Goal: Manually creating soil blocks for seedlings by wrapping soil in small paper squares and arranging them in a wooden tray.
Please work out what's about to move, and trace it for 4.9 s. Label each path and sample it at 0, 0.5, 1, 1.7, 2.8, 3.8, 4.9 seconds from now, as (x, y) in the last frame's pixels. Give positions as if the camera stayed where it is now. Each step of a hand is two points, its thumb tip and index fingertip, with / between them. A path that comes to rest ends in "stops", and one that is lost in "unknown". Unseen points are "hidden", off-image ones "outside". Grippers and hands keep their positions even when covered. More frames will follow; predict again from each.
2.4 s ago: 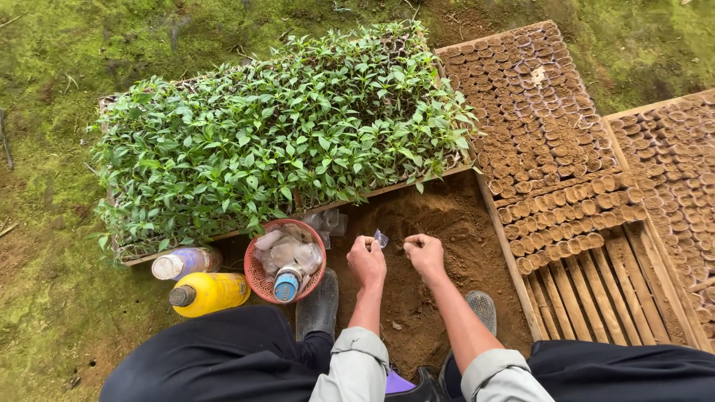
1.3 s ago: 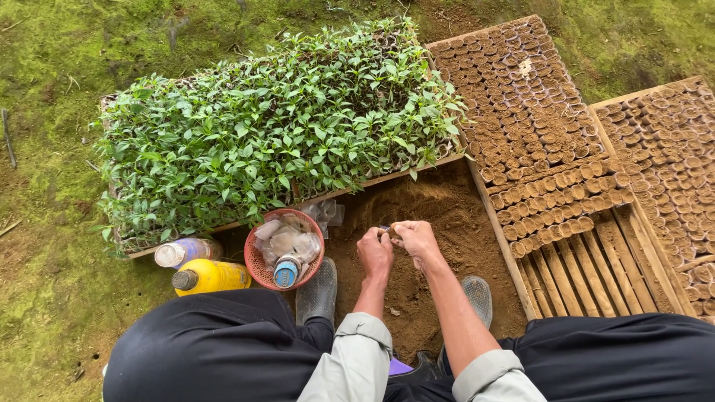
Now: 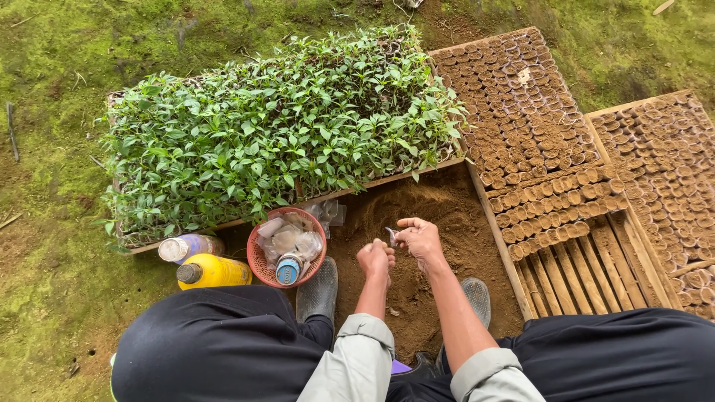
left hand: (374, 241)/(385, 246) (380, 233)/(381, 229) (381, 231)/(379, 225) (373, 232)/(377, 226) (375, 231)/(378, 227) stops
right hand: (398, 236)/(400, 224) (401, 240)/(400, 229) (397, 250)/(390, 246) (403, 245)/(420, 225) (403, 229)/(399, 222) (404, 231)/(396, 223) (405, 241)/(395, 234)

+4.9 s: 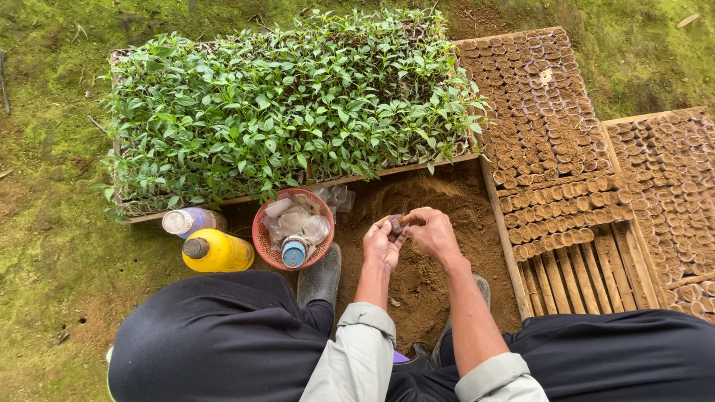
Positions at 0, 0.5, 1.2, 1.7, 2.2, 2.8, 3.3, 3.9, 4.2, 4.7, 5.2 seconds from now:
left hand: (387, 220)/(388, 217) (392, 223)/(389, 215) (386, 216)/(391, 210) (387, 208)/(395, 201) (382, 212)/(388, 205) (384, 214)/(390, 208) (385, 213)/(389, 208) (387, 213)/(393, 208) (388, 213)/(392, 208) (394, 212)/(400, 208) (395, 212)/(401, 206)
right hand: (411, 233)/(402, 225) (409, 228)/(403, 222) (420, 222)/(423, 217) (402, 235)/(406, 235) (401, 222)/(408, 214) (412, 213)/(409, 208) (412, 219)/(404, 210) (409, 226)/(400, 214) (407, 230)/(403, 227) (409, 214)/(409, 213) (403, 219)/(411, 208)

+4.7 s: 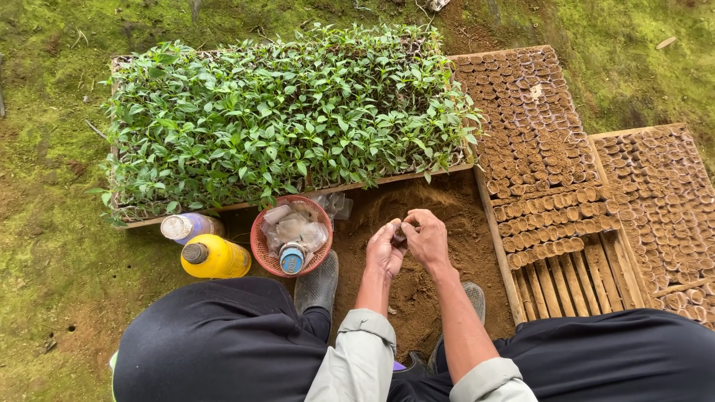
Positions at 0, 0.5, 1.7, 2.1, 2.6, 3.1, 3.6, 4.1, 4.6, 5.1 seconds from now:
small translucent seedling sleeve: (400, 232) (402, 229) (379, 222) (384, 228) (393, 230) (395, 230) (394, 228) (389, 228) (371, 225) (375, 223)
left hand: (389, 223)/(394, 219) (390, 223)/(396, 217) (365, 220)/(372, 212) (370, 223)/(378, 216) (378, 225)/(384, 216) (382, 224)/(386, 215) (379, 224)/(385, 217) (375, 222)/(385, 217) (357, 221)/(367, 217) (360, 218)/(370, 214)
right hand: (404, 225)/(404, 224) (398, 230)/(406, 219) (387, 265)/(385, 256) (390, 261)/(390, 258) (411, 223)/(408, 220) (412, 227)/(408, 218) (409, 224)/(408, 215) (396, 221)/(401, 219) (375, 265)/(392, 242) (387, 274)/(387, 268)

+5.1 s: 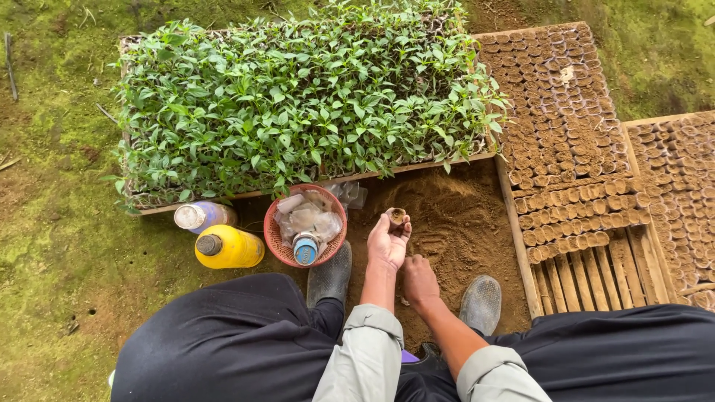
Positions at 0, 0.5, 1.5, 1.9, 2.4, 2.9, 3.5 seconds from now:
small translucent seedling sleeve: (397, 219) (411, 221) (415, 226) (401, 222) (406, 219) (413, 222) (425, 228)
left hand: (381, 213)/(391, 209) (395, 214)/(401, 208) (403, 216)/(411, 209) (387, 217)/(399, 213) (390, 212)/(402, 208) (401, 214)/(405, 207) (415, 216)/(421, 207)
right hand: (407, 269)/(407, 263) (428, 215)/(426, 208) (418, 217)/(424, 212) (427, 230)/(438, 226) (412, 264)/(408, 266) (420, 221)/(423, 211) (421, 219)/(434, 219)

